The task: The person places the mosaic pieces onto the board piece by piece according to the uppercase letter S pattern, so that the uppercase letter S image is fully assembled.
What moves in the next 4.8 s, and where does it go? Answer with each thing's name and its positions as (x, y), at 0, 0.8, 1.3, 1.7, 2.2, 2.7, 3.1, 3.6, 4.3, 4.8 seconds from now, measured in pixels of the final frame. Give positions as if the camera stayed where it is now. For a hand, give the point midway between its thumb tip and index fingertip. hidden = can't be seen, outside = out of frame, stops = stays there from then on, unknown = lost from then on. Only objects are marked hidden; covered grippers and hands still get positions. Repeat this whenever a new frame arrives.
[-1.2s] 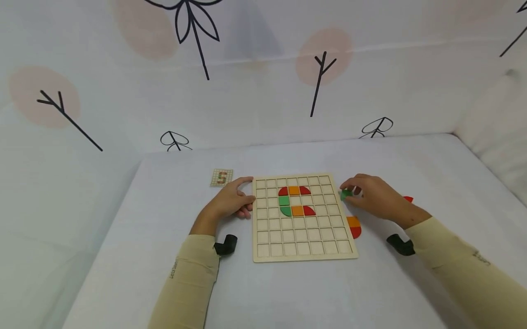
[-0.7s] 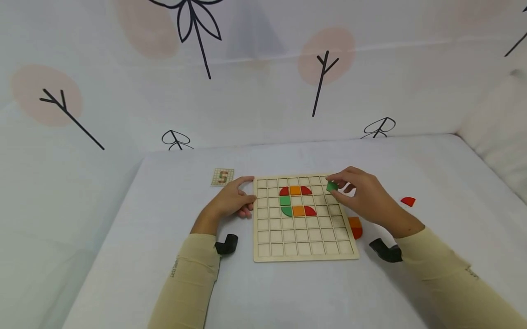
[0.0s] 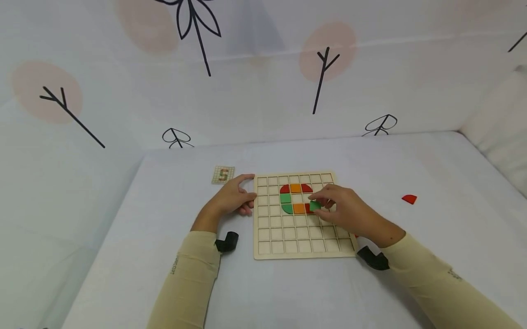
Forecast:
green square tile: (315, 207) (316, 217) stops
right hand: (320, 209) (319, 220) (319, 221) (319, 222) (319, 224) (319, 223) (319, 223) (318, 223) (357, 201) (397, 198)

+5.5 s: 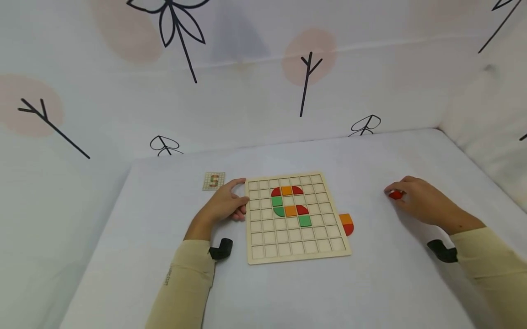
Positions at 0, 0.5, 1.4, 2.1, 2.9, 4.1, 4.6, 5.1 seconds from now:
red quarter-circle tile: (396, 195) (390, 196) (346, 202) (317, 208) (311, 220) (308, 230) stops
right hand: (400, 200) (393, 202) (350, 206) (321, 214) (317, 223) (315, 229) (314, 232) (316, 234)

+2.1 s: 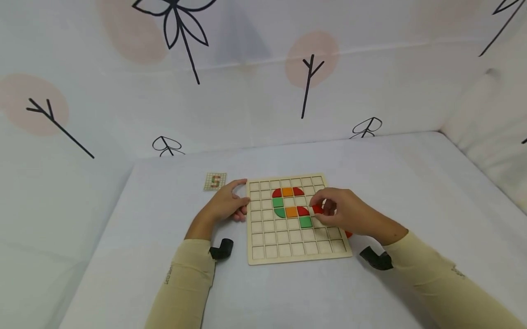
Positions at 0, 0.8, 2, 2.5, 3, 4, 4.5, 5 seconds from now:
red quarter-circle tile: (318, 209) (312, 221) (309, 230) stops
right hand: (322, 215) (317, 224) (316, 230) (315, 233) (316, 236) (315, 236) (323, 223) (355, 217)

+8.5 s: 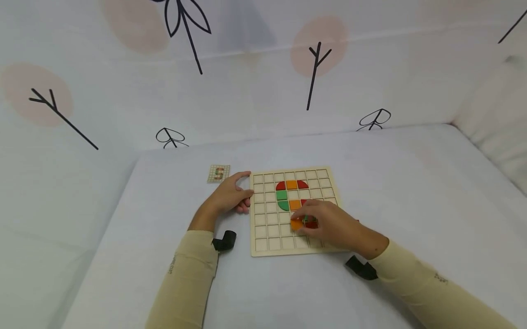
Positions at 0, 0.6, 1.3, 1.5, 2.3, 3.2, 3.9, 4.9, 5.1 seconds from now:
right hand: (303, 229) (305, 232) (305, 233) (305, 233) (305, 233) (354, 217) (361, 226) (364, 231) (366, 231)

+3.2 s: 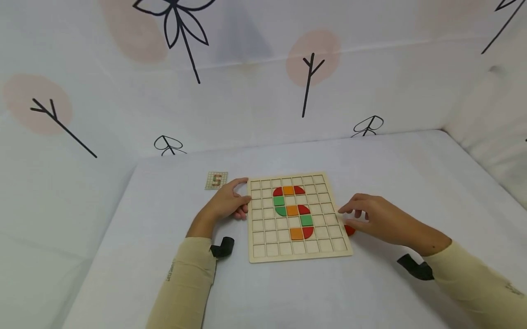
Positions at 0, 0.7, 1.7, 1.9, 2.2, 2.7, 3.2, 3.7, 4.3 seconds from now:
red quarter-circle tile: (350, 230) (350, 229) (352, 232) (353, 233) (347, 222) (300, 216) (282, 224) (281, 231) (281, 233)
right hand: (349, 221) (356, 230) (359, 235) (360, 234) (355, 228) (307, 219) (288, 226) (289, 233) (285, 233)

